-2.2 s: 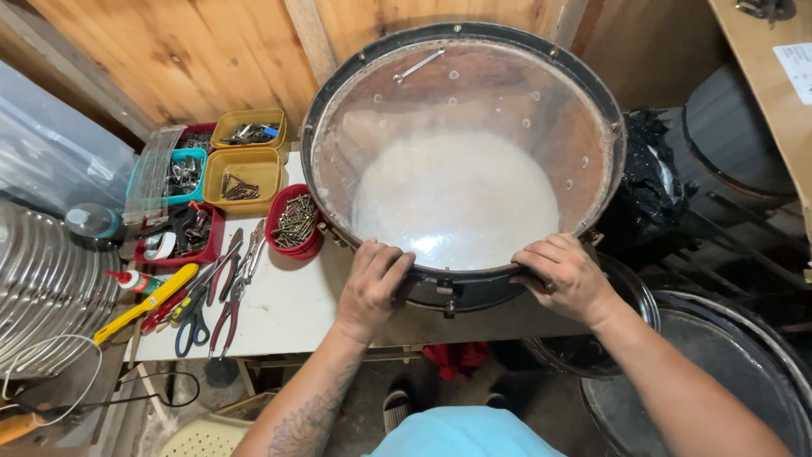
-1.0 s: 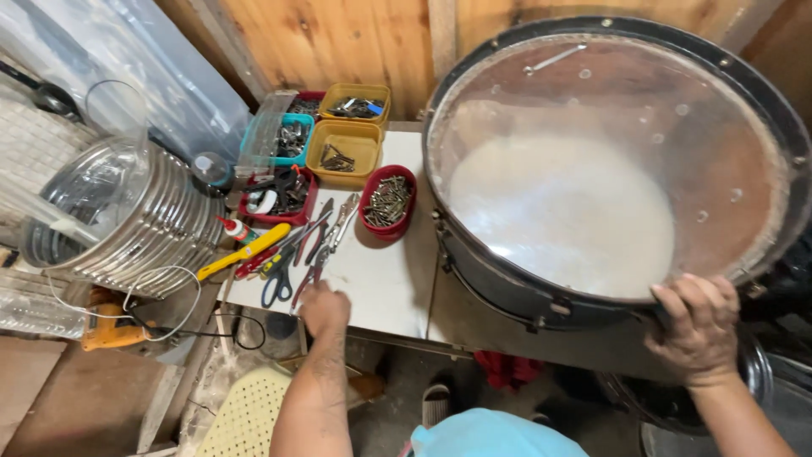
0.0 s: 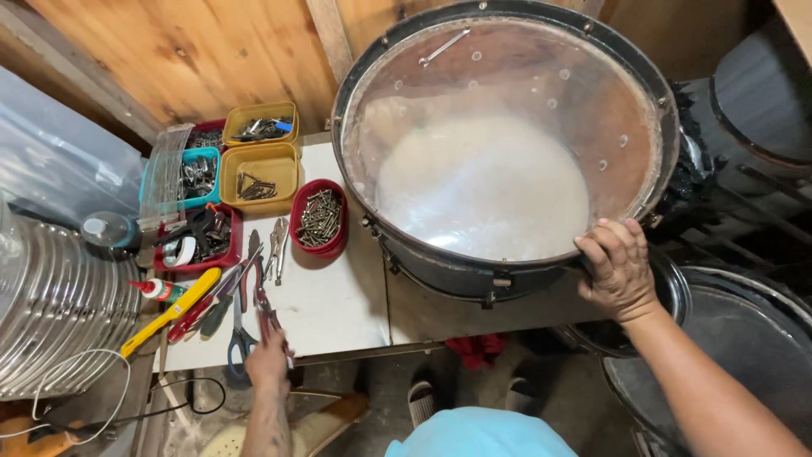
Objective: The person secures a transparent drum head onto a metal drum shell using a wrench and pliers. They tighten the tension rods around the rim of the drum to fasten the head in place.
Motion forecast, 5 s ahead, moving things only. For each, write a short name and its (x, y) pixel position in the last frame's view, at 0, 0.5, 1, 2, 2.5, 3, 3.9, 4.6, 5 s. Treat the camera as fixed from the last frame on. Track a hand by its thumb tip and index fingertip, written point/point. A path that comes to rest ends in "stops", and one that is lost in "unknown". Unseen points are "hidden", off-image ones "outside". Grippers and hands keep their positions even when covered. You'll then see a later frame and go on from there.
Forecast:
red-handled pliers: (266, 317) (470, 336) (519, 333) (461, 339) (499, 319) (505, 322) (504, 311) (507, 316) (508, 317)
left hand: (280, 330)/(286, 340) (461, 388)/(487, 348) (513, 391)/(532, 341) (462, 397)/(452, 352) (523, 385)/(487, 341) (537, 383)/(502, 337) (535, 383)/(498, 330) (536, 378)/(497, 332) (540, 374)/(500, 332)

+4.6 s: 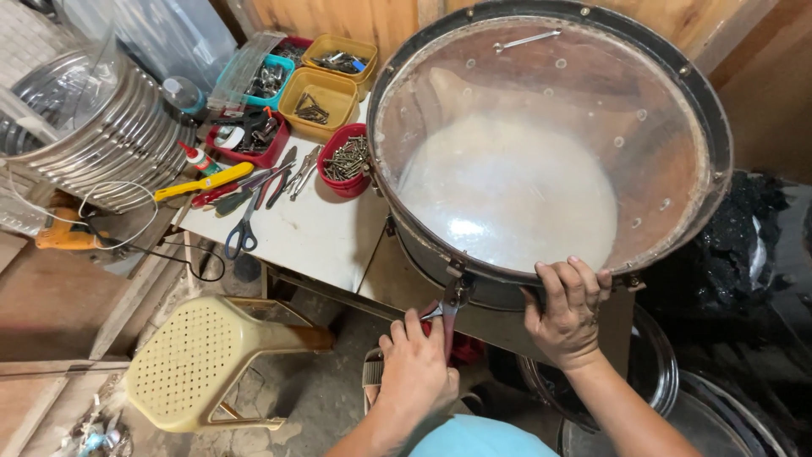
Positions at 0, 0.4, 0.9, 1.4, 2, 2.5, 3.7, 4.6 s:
red-handled pliers: (448, 307) (448, 308) (452, 307) (449, 308) (448, 310) (451, 310) (443, 337) (438, 332)
left hand: (446, 373)/(434, 318) (450, 370)/(436, 319) (451, 366)/(437, 319) (448, 370)/(434, 327) (449, 366)/(435, 335) (458, 373)/(438, 320) (454, 387)/(416, 305) (445, 384)/(415, 308)
right hand: (529, 287)/(539, 267) (531, 286)/(540, 267) (531, 286)/(541, 266) (529, 286)/(542, 266) (530, 286)/(541, 266) (474, 312)/(459, 323) (436, 301)/(432, 306) (432, 300)/(427, 306)

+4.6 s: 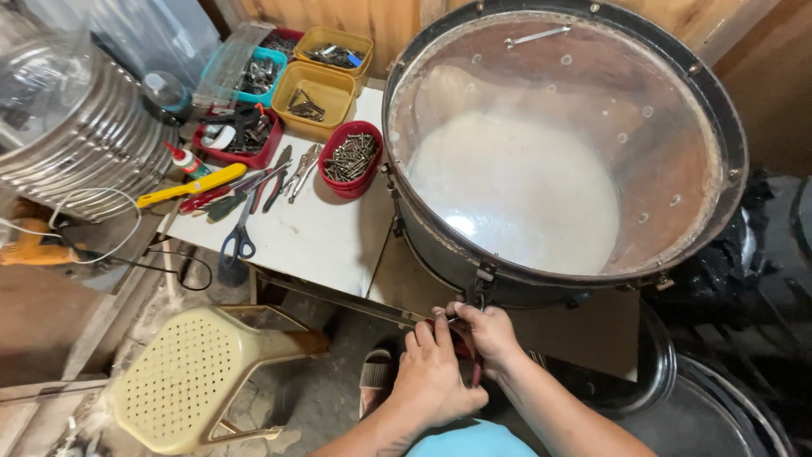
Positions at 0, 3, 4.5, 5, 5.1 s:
red-handled pliers: (466, 338) (305, 233) stops
metal tension rod: hidden hidden (312, 141) (350, 204) (371, 211)
left hand: (478, 391)/(439, 314) (326, 124)/(335, 125) (321, 148)/(325, 142) (349, 206)/(355, 193) (355, 212)/(366, 205)

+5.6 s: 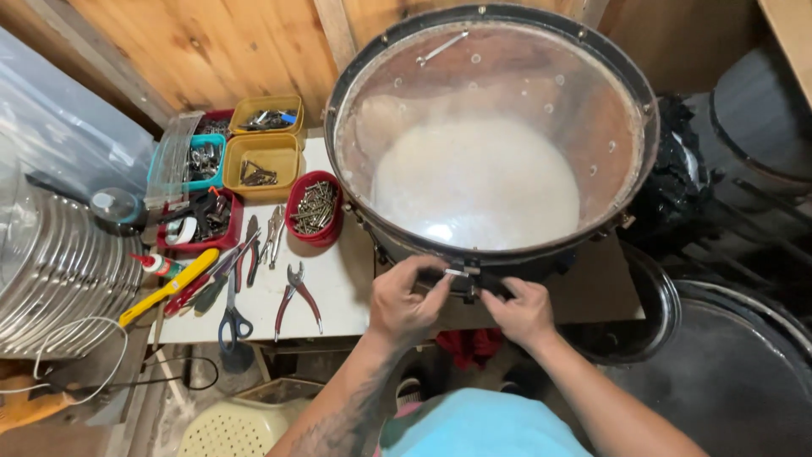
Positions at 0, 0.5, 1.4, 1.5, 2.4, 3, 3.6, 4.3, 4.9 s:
metal tension rod: (453, 272) (477, 272) (478, 267) (478, 266) (475, 266) hidden hidden (473, 268) (469, 270)
left hand: (449, 276)/(443, 272) (467, 264)/(469, 263) (468, 260)/(471, 259) (466, 261)/(470, 260) (468, 264)/(472, 257) (475, 269)/(474, 265) (472, 278)/(469, 269) (459, 277)/(456, 267) (398, 235)/(398, 233)
right hand: (486, 295)/(496, 290) (479, 297)/(486, 298) (486, 295)/(494, 298) (484, 292)/(491, 293) (502, 267)/(502, 251) (502, 264)/(500, 250) (477, 282)/(501, 249) (478, 282)/(500, 252) (497, 275)/(499, 252)

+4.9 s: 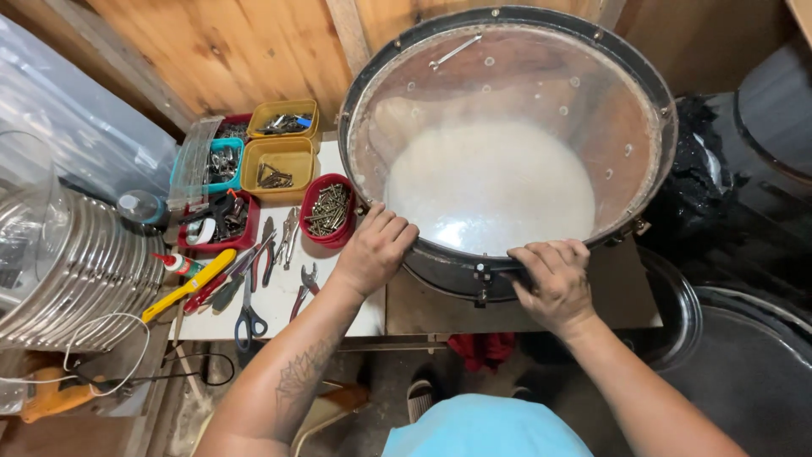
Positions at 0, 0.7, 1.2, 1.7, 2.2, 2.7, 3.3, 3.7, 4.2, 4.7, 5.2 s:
right hand: (509, 277)/(512, 253) (508, 271)/(509, 255) (481, 297)/(501, 294) (487, 288)/(499, 302) (488, 281)/(500, 301) (487, 285)/(500, 303) (483, 284)/(499, 298) (481, 285)/(501, 300) (482, 283)/(501, 301) (480, 282)/(491, 296) (498, 289)/(500, 283)

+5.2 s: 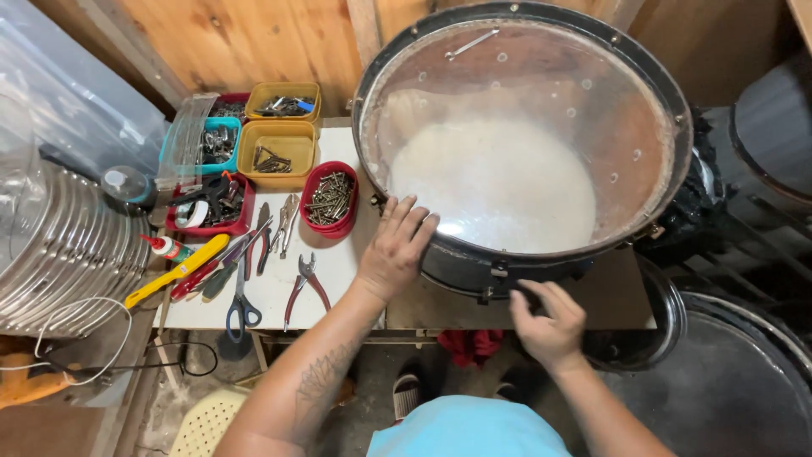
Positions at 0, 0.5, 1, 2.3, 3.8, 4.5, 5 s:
left hand: (427, 231)/(436, 218) (492, 287)/(483, 280) (485, 283)/(484, 275) (493, 289)/(481, 293) (481, 281)/(477, 277) (480, 285)/(473, 293) (485, 285)/(476, 289)
right hand: (514, 290)/(518, 284) (531, 268)/(525, 260) (494, 266)/(513, 267) (516, 274)/(516, 249) (494, 268)/(512, 269) (505, 277)/(517, 266) (519, 272)/(518, 258)

